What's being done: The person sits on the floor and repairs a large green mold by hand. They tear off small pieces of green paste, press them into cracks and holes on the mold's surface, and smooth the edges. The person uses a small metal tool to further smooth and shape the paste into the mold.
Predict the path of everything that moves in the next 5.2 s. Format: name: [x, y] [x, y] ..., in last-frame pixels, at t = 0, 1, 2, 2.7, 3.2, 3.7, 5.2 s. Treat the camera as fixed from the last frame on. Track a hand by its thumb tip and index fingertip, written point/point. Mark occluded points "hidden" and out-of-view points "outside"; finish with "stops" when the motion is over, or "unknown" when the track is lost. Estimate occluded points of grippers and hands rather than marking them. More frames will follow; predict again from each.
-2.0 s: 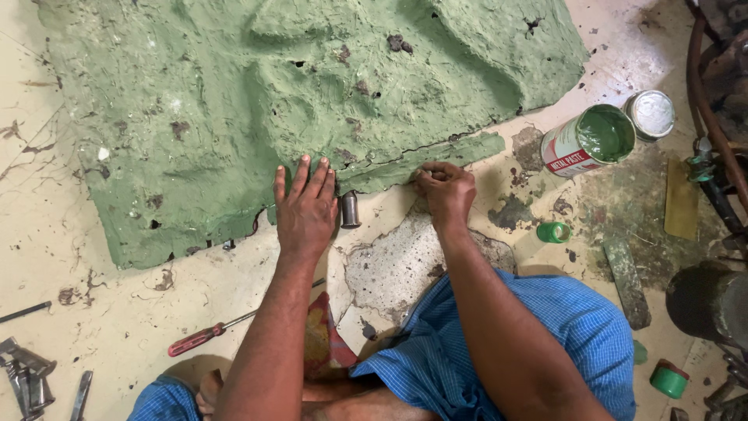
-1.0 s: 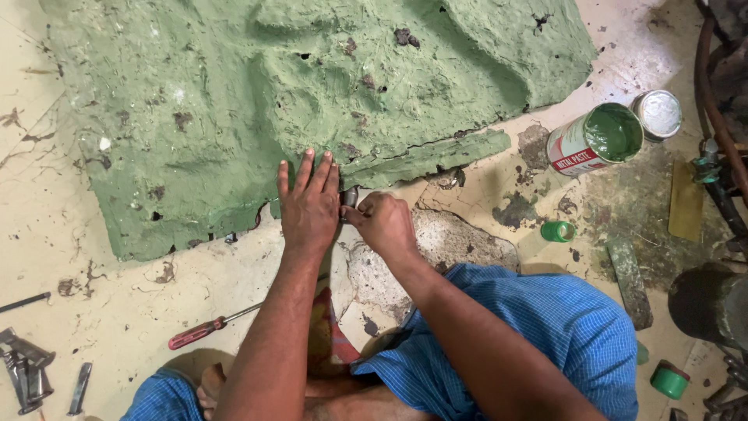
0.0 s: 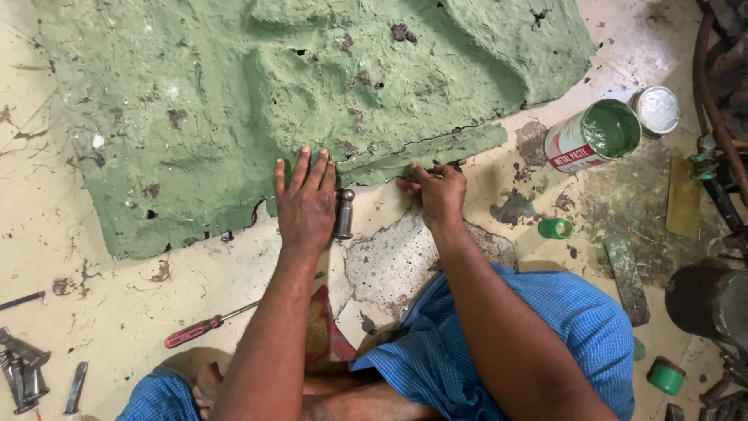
thin small stick: hidden hidden hidden hidden [381, 216] [362, 223] hidden
right hand: [416, 163]/[420, 166] [415, 163]/[420, 169] [423, 165]/[424, 167] [425, 165]/[420, 168] [361, 212]/[368, 220] [341, 226]/[352, 228] [341, 217]/[347, 229]

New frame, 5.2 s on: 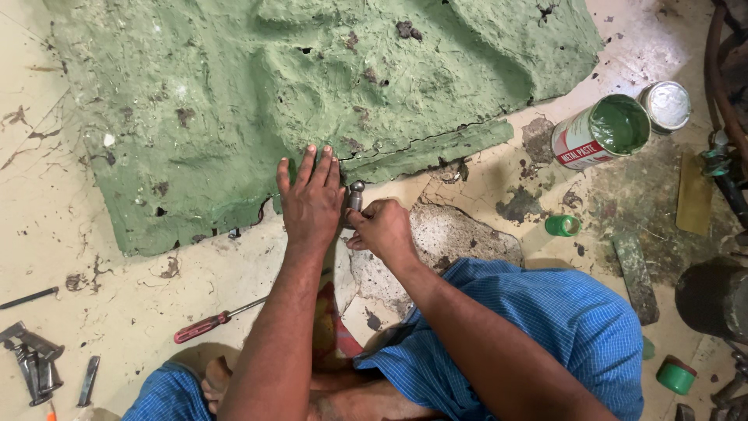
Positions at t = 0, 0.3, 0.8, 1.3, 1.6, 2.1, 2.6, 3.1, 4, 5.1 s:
thin small stick: hidden hidden hidden hidden hidden [373, 215] [449, 164] hidden hidden [469, 165]
left hand: [341, 191]/[333, 162] [341, 190]/[333, 160] [342, 190]/[333, 161] [341, 203]/[314, 156] [341, 195]/[323, 152] [341, 191]/[331, 154] [343, 192]/[335, 157] stops
right hand: [349, 214]/[355, 227] [347, 212]/[354, 227] [348, 215]/[354, 228] [350, 213]/[354, 227] [348, 214]/[355, 230] [350, 214]/[357, 228] [443, 165]/[450, 158] [427, 167]/[434, 153] [461, 153]/[464, 142] [420, 162]/[426, 145]

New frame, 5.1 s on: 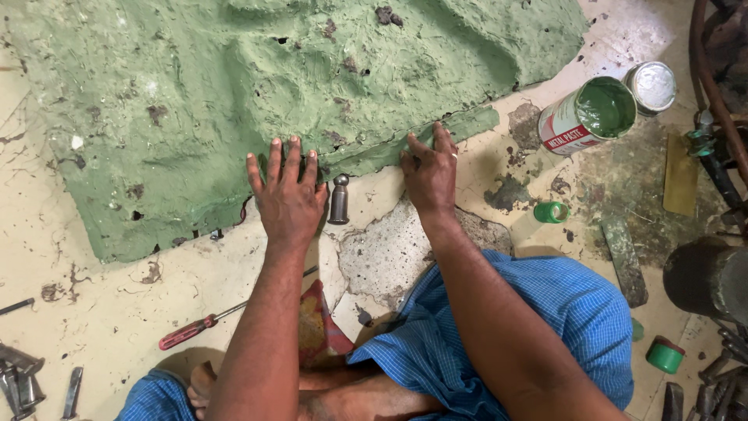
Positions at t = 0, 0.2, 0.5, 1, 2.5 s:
left hand: [323, 188]/[313, 158] [324, 188]/[313, 157] [324, 188]/[313, 157] [324, 186]/[312, 155] [325, 186]/[297, 135]

